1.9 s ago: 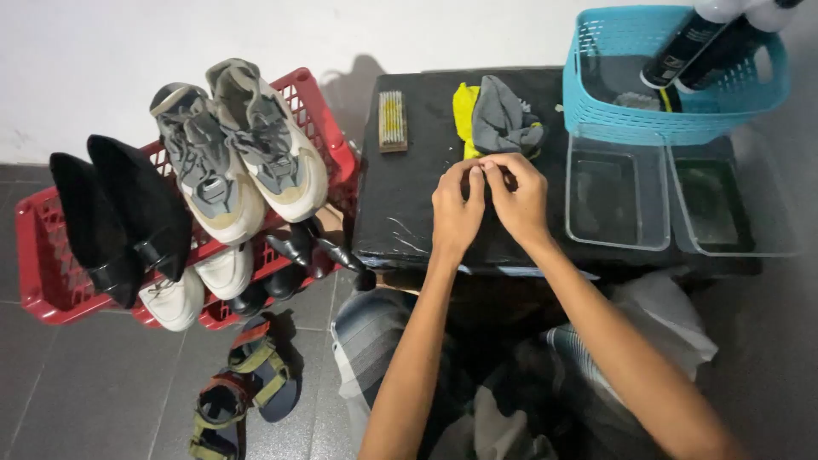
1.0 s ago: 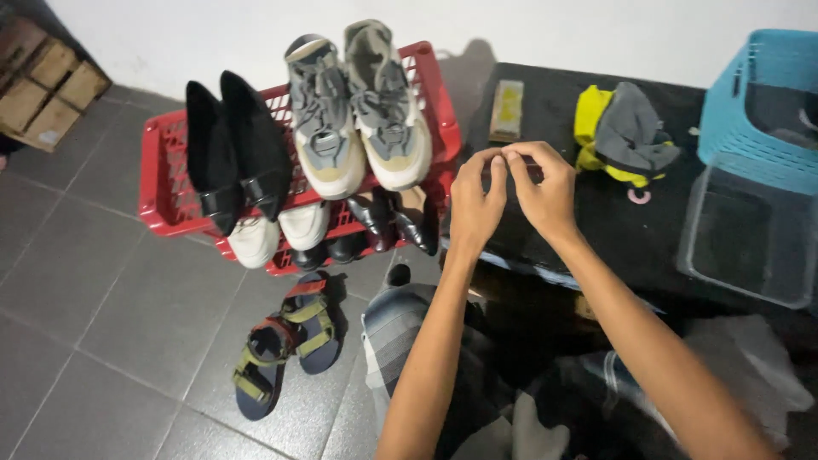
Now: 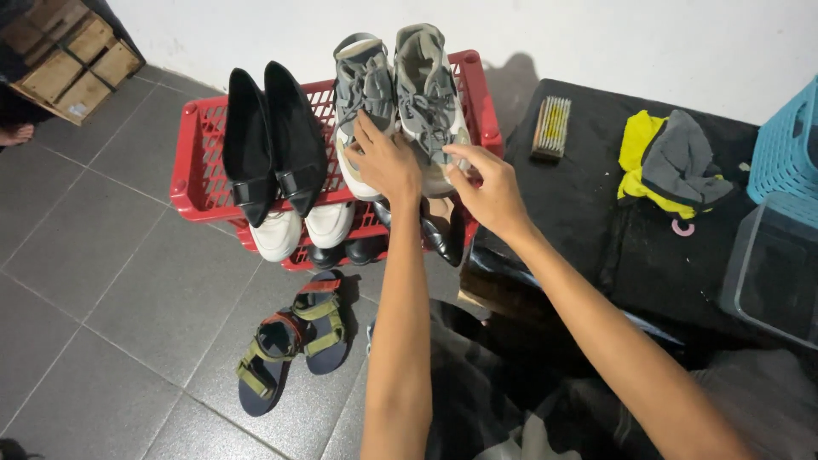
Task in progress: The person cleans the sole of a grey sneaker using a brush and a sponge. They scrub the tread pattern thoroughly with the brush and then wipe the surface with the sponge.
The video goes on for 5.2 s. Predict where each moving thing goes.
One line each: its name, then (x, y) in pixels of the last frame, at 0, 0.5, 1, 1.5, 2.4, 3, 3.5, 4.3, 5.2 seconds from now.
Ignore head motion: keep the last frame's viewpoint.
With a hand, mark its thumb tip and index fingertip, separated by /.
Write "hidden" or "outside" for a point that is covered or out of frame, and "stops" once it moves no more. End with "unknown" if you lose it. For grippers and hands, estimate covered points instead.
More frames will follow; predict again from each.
grey and cream sneaker: (366, 112) (359, 109) (450, 76) (775, 132) (709, 165) (680, 167) (693, 169) (697, 163) (700, 164)
wooden scrub brush: (551, 128) (551, 128) (551, 128) (551, 128) (551, 128) (551, 128) (551, 128) (587, 115) (591, 127)
left hand: (397, 140)/(358, 114) (382, 128)/(366, 118) (469, 109)/(448, 88) (740, 157)/(716, 128) (681, 147)/(617, 168) (629, 147)/(607, 148) (654, 138)/(642, 133) (577, 157)/(579, 119) (577, 163)/(569, 137)
right hand: (447, 165)/(441, 147) (454, 179)/(446, 156) (559, 162)/(557, 141) (803, 167)/(772, 146) (683, 205)/(724, 166) (672, 217)/(710, 178) (680, 208)/(701, 170) (681, 202)/(688, 166) (683, 202)/(688, 168)

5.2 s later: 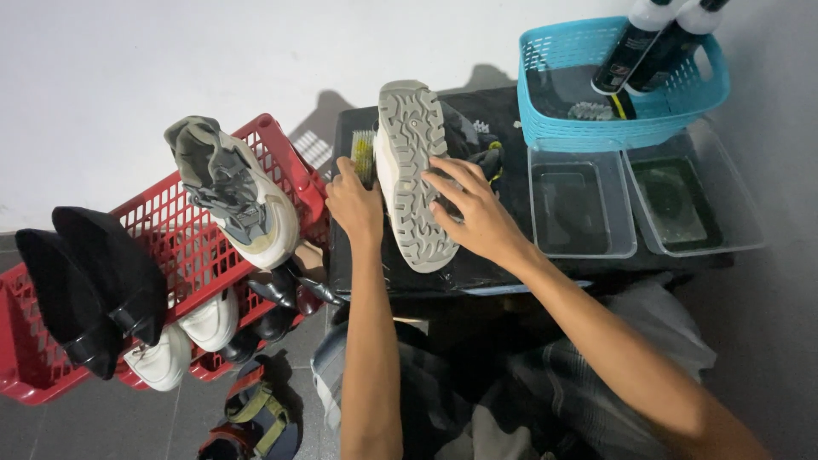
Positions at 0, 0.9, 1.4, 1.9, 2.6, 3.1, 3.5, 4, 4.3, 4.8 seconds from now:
wooden scrub brush: (363, 156) (442, 135) (472, 147) (487, 156) (488, 155) (525, 150) (606, 143) (664, 158) (659, 188) (668, 151)
left hand: (377, 186)/(351, 171) (455, 160)/(422, 152) (414, 172)/(387, 142) (412, 167)/(383, 148) (409, 168)/(380, 148) (410, 169)/(380, 150) (404, 171)/(382, 148) (404, 170)/(380, 148) (404, 171)/(379, 149) (383, 169)/(378, 151)
right hand: (435, 203)/(421, 175) (459, 168)/(475, 122) (478, 148)/(495, 102) (485, 152)/(506, 123) (494, 158)/(513, 116) (528, 154)/(560, 108) (608, 145)/(623, 109) (663, 150)/(675, 141) (648, 181)/(684, 186) (671, 141)/(682, 130)

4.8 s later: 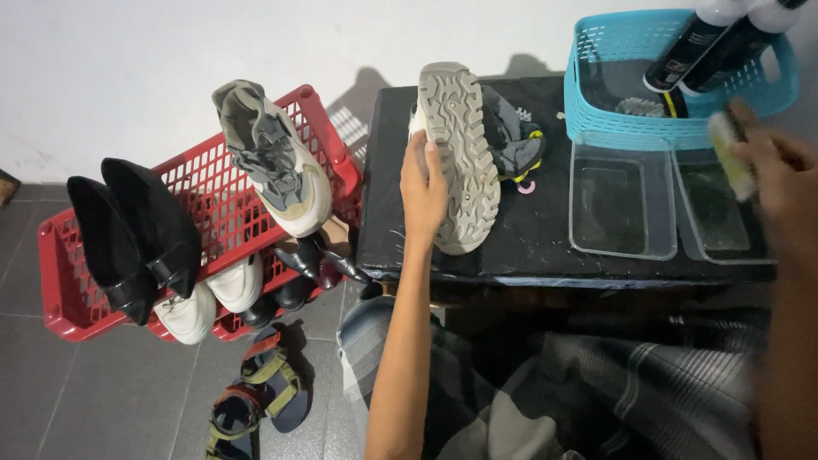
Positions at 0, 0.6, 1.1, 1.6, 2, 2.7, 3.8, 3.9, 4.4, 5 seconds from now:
wooden scrub brush: (735, 149) (518, 119) (502, 150) (501, 134) (497, 135) (494, 141) (503, 114) (494, 134) (503, 124) (499, 128)
right hand: (734, 142)/(747, 132) (518, 139)/(515, 94) (504, 181)/(485, 143) (506, 163)/(494, 131) (504, 159)/(493, 133) (504, 164)/(489, 140) (508, 140)/(502, 117) (499, 157)/(488, 132) (504, 151)/(500, 125) (504, 155)/(500, 131)

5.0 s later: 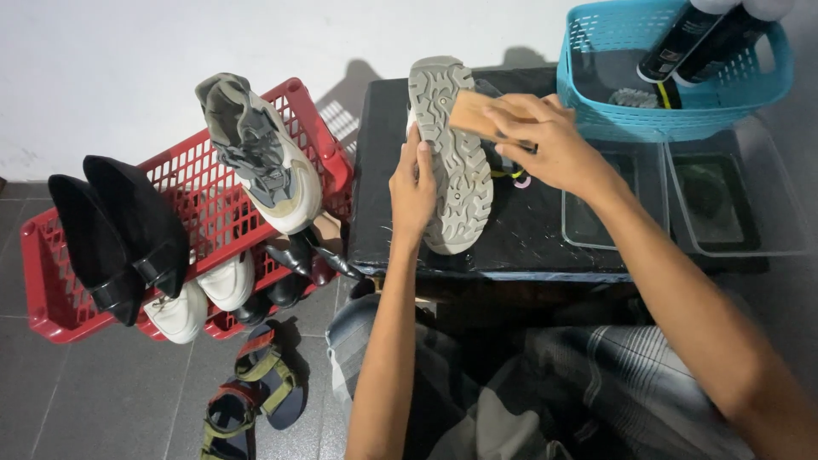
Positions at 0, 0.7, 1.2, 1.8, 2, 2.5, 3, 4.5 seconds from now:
wooden scrub brush: (489, 119) (484, 127) (485, 118) (486, 116) (484, 124) (474, 131) (475, 120) (470, 122)
left hand: (423, 141)/(416, 120) (426, 141)/(415, 121) (429, 144)/(414, 120) (428, 147)/(413, 119) (429, 146)/(415, 121) (415, 149)/(415, 122) (460, 156)/(419, 118) (470, 168)/(424, 120)
right hand: (495, 147)/(491, 123) (484, 152)/(481, 131) (487, 149)/(483, 131) (503, 142)/(477, 110) (489, 150)/(481, 131) (481, 157)/(470, 136) (480, 146)/(466, 127) (482, 153)/(460, 120)

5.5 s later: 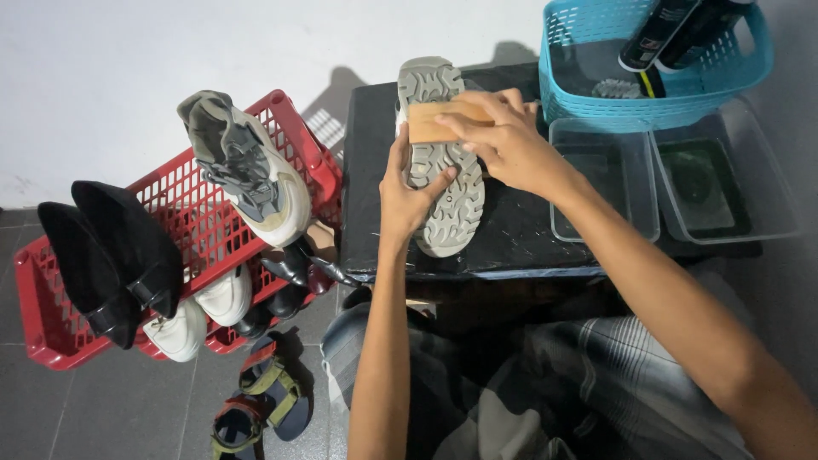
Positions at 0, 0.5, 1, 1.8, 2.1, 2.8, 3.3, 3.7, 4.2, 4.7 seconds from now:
wooden scrub brush: (449, 123) (449, 125) (450, 116) (458, 116) (459, 112) (472, 123) (477, 116) (481, 122) (462, 117) (459, 111)
right hand: (459, 145)/(438, 129) (469, 152)/(437, 124) (459, 144)/(441, 120) (470, 145)/(457, 120) (477, 140)/(452, 114) (490, 150)/(464, 122) (492, 144)/(469, 115) (501, 145)/(471, 119) (474, 144)/(457, 119) (455, 136)/(452, 114)

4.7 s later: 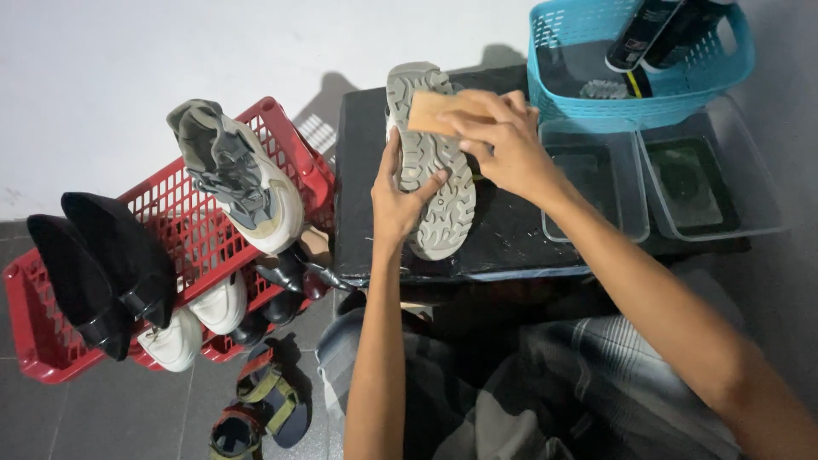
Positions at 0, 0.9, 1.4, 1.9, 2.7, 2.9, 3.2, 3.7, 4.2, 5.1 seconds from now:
wooden scrub brush: (449, 115) (444, 120) (440, 135) (436, 134) (442, 122) (446, 119) (456, 119) (458, 116) (462, 124) (469, 118)
right hand: (446, 140)/(442, 118) (454, 144)/(449, 123) (452, 161)/(442, 149) (447, 158)/(435, 143) (455, 149)/(439, 131) (458, 146)/(445, 127) (471, 145)/(456, 125) (460, 152)/(450, 127) (468, 152)/(456, 124) (480, 138)/(469, 112)

